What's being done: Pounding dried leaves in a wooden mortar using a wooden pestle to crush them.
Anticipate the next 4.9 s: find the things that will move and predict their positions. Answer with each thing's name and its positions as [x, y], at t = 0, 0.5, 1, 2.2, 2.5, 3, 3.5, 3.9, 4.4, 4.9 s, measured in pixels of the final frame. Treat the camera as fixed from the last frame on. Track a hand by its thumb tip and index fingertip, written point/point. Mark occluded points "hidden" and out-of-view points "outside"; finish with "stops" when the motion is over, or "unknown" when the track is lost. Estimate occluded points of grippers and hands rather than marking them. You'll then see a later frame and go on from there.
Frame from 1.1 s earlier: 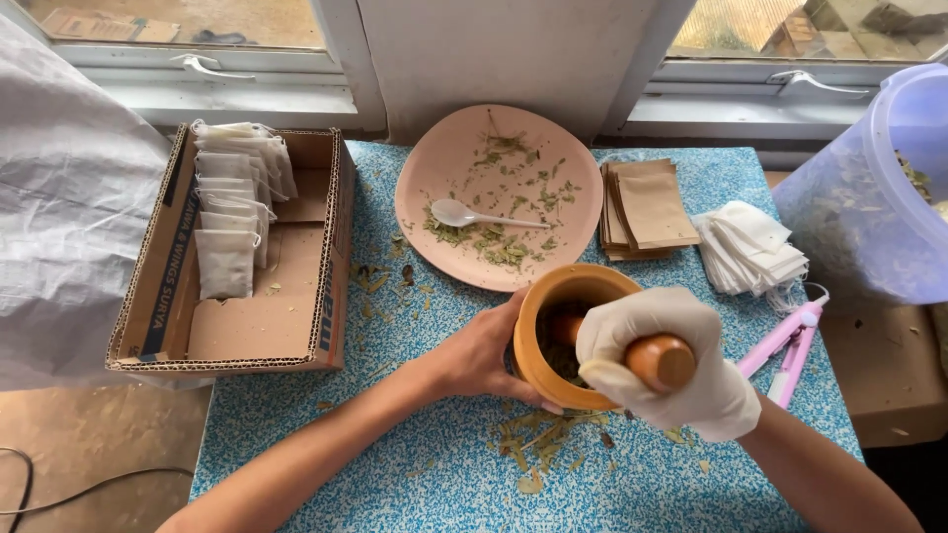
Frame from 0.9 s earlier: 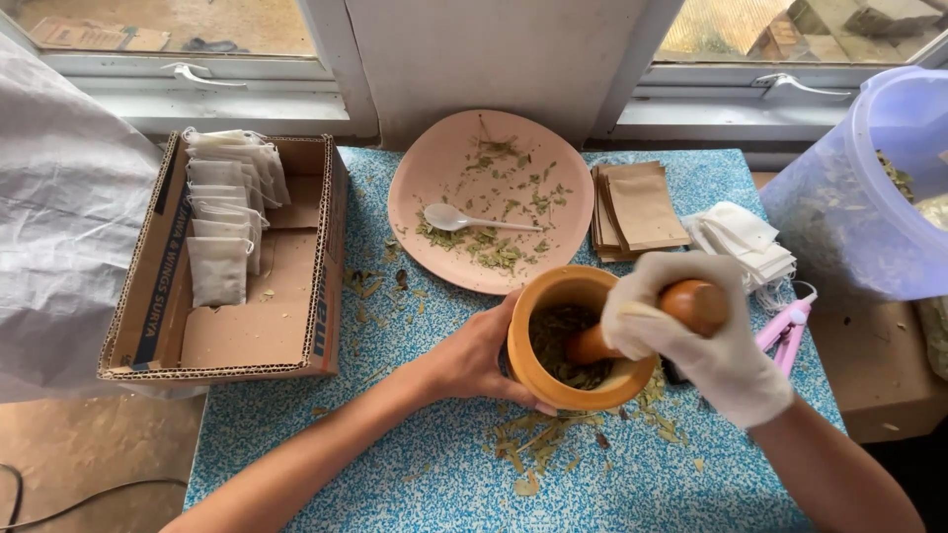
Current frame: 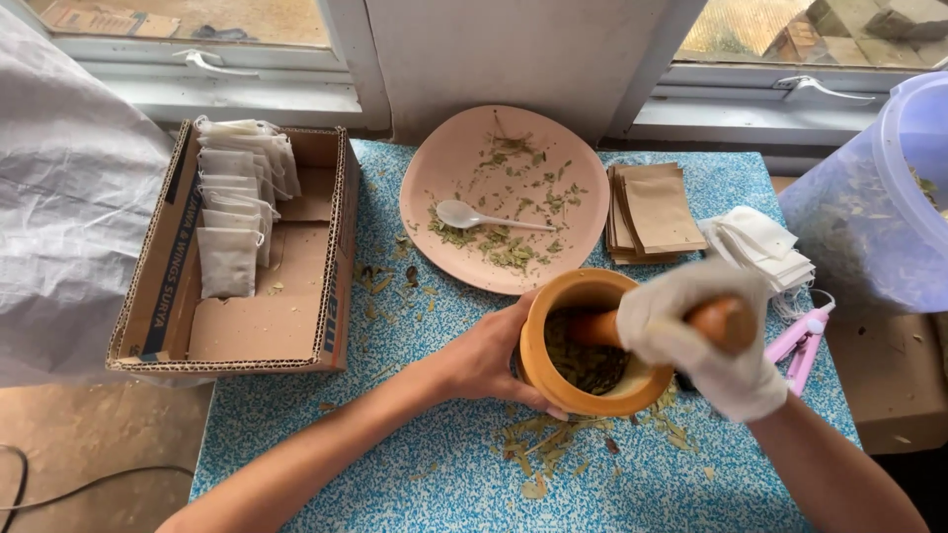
wooden pestle: [659, 326] [707, 384] [655, 375] [648, 342] [709, 363] [650, 378] [638, 349] [676, 380] [665, 349] [643, 336]
right hand: [640, 335]/[660, 361] [713, 406]/[731, 420] [638, 382]/[653, 424] [618, 355]/[641, 371] [722, 356]/[724, 377] [622, 408]/[634, 416] [588, 365]/[624, 385] [635, 399]/[670, 416] [642, 370]/[658, 391] [594, 327]/[624, 351]

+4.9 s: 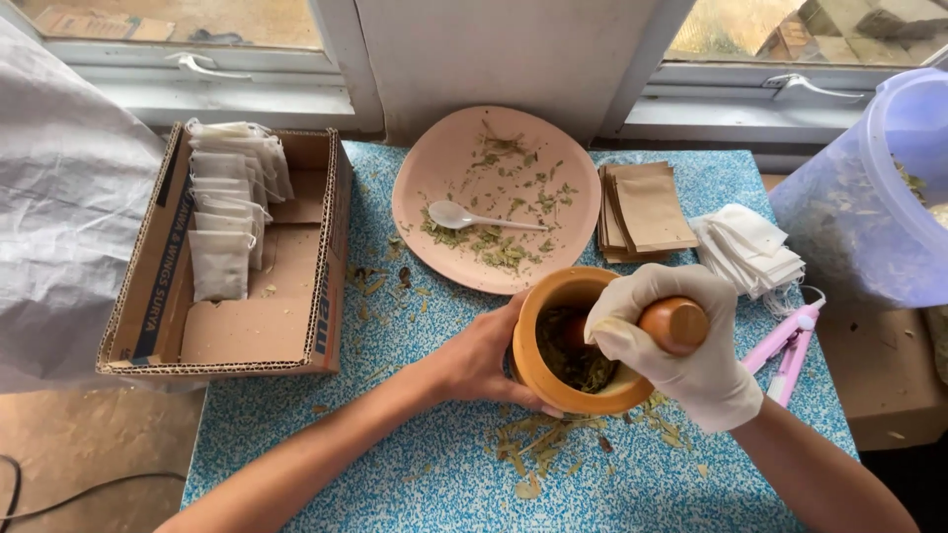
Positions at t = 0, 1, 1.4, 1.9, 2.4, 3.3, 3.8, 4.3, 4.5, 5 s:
wooden pestle: [631, 327] [657, 344] [624, 341] [645, 342] [640, 354] [640, 378] [637, 346] [642, 339] [658, 374] [650, 312]
right hand: [583, 319]/[613, 342] [649, 372]/[663, 390] [575, 367]/[611, 378] [645, 346]/[660, 354] [595, 370]/[619, 388] [642, 470]/[631, 425] [599, 400]/[636, 386] [624, 375]/[647, 377] [641, 448]/[661, 418] [663, 327]/[658, 334]

